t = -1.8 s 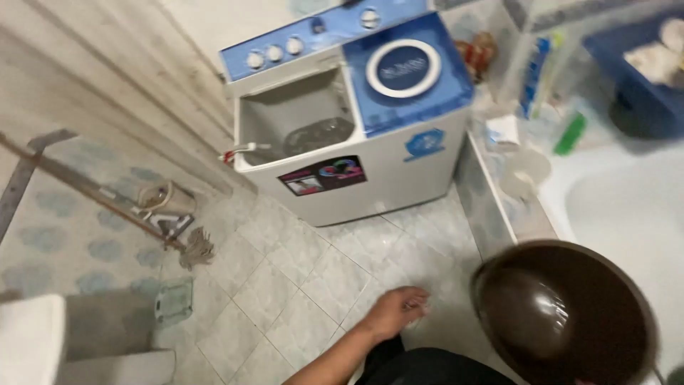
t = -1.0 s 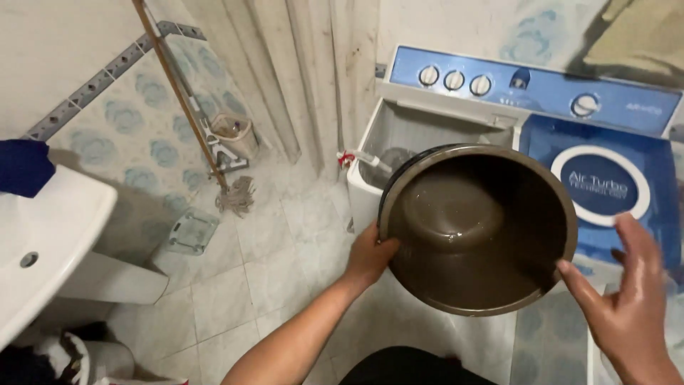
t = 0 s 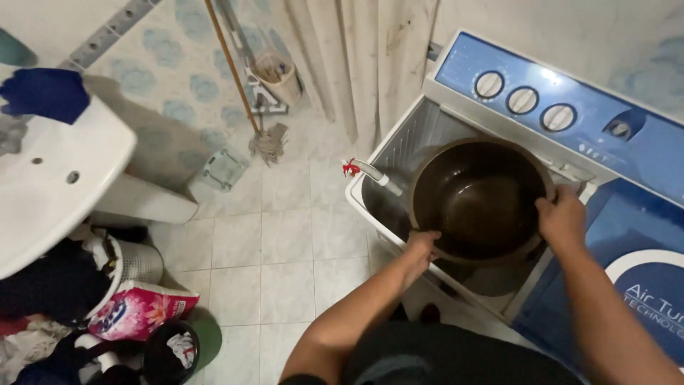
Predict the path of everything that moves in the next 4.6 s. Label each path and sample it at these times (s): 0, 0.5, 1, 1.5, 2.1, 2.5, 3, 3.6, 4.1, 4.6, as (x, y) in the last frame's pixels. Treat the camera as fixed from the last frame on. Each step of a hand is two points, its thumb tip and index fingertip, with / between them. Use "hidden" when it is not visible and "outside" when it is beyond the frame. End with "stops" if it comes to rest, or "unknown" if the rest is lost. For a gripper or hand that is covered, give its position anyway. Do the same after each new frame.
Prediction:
brown plastic bucket: (481, 201) (456, 200) (424, 204) (424, 197) (432, 199) (439, 202) (427, 212) stops
left hand: (439, 232)/(437, 232) (419, 259)/(433, 255) (412, 255)/(411, 246) (428, 230)/(424, 231) (430, 237)/(428, 242) (464, 252)/(462, 241) (367, 207)/(341, 208) (365, 211)/(341, 202) stops
right hand: (541, 201)/(549, 199) (498, 189)/(504, 179) (553, 138)/(566, 110) (543, 126)/(570, 117) (493, 174)/(520, 187) (470, 226)/(473, 227) (453, 233)/(457, 235) stops

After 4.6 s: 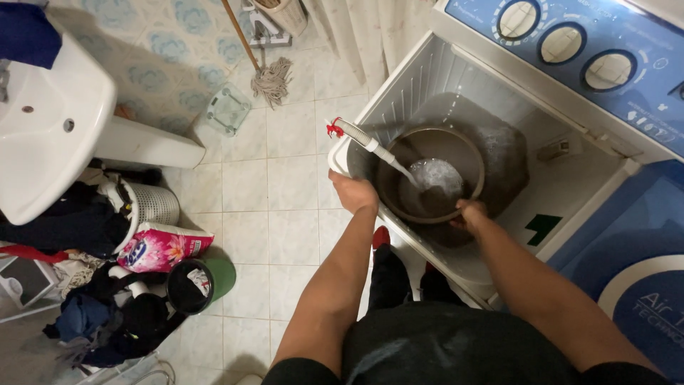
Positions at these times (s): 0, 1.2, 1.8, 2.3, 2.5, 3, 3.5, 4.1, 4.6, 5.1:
left hand: (354, 179)/(328, 170) (353, 180)/(328, 171) (351, 181)/(328, 172) (352, 181)/(329, 172) (352, 182)/(328, 171) (351, 181)/(329, 172) (358, 175)/(326, 170) (423, 207)/(407, 171) (421, 202)/(415, 183) (414, 201)/(409, 204)

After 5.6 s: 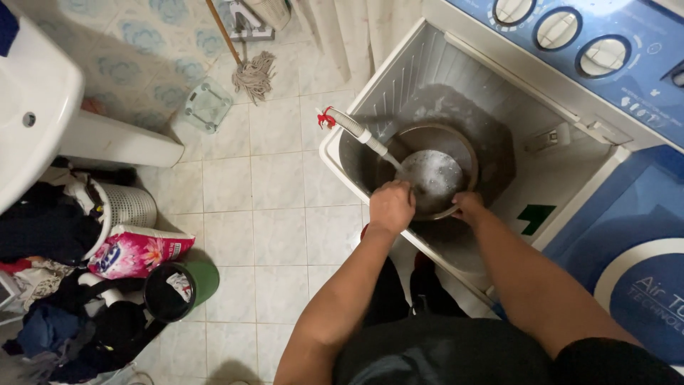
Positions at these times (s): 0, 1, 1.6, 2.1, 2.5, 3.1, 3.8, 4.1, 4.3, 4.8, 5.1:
brown plastic bucket: (430, 171) (442, 176) (440, 172) (438, 178) (446, 166) (441, 160) (424, 156) (420, 150) (423, 149) (425, 151) (431, 155)
left hand: (410, 194)/(406, 200) (418, 192)/(417, 187) (359, 172)/(373, 162) (364, 110)/(385, 109) (406, 105)/(424, 103) (453, 129)/(457, 131) (423, 145)/(433, 150) (426, 144)/(434, 150) (429, 146)/(436, 148) (437, 143)/(442, 143) (438, 143)/(442, 144)
right hand: (453, 201)/(455, 201) (478, 172)/(496, 168) (481, 199)/(487, 200) (483, 205)/(485, 206) (478, 186)/(474, 196) (434, 197)/(440, 206) (416, 183)/(430, 181) (419, 194)/(422, 199) (408, 189)/(407, 191) (413, 185)/(443, 208) (412, 195)/(438, 220)

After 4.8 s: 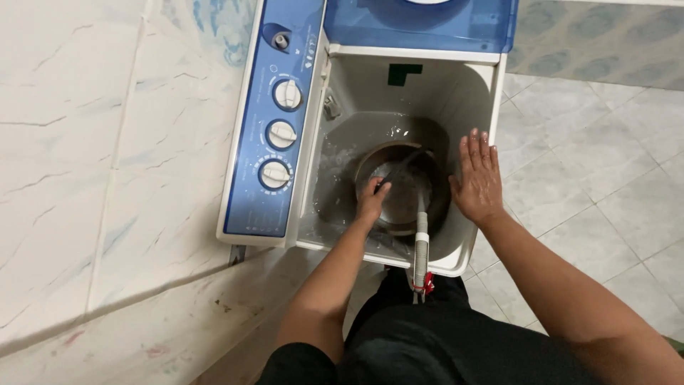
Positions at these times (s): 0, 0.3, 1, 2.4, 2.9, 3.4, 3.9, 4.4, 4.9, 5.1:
brown plastic bucket: (399, 188) (397, 182) (399, 176) (392, 175) (396, 176) (401, 180) stops
left hand: (389, 182)/(383, 179) (385, 182)/(382, 179) (383, 179)/(383, 177) (386, 180)/(390, 177) (390, 181)/(394, 178) stops
right hand: (452, 177)/(462, 140) (460, 173)/(475, 138) (467, 170)/(460, 159) (469, 171)/(459, 166) stops

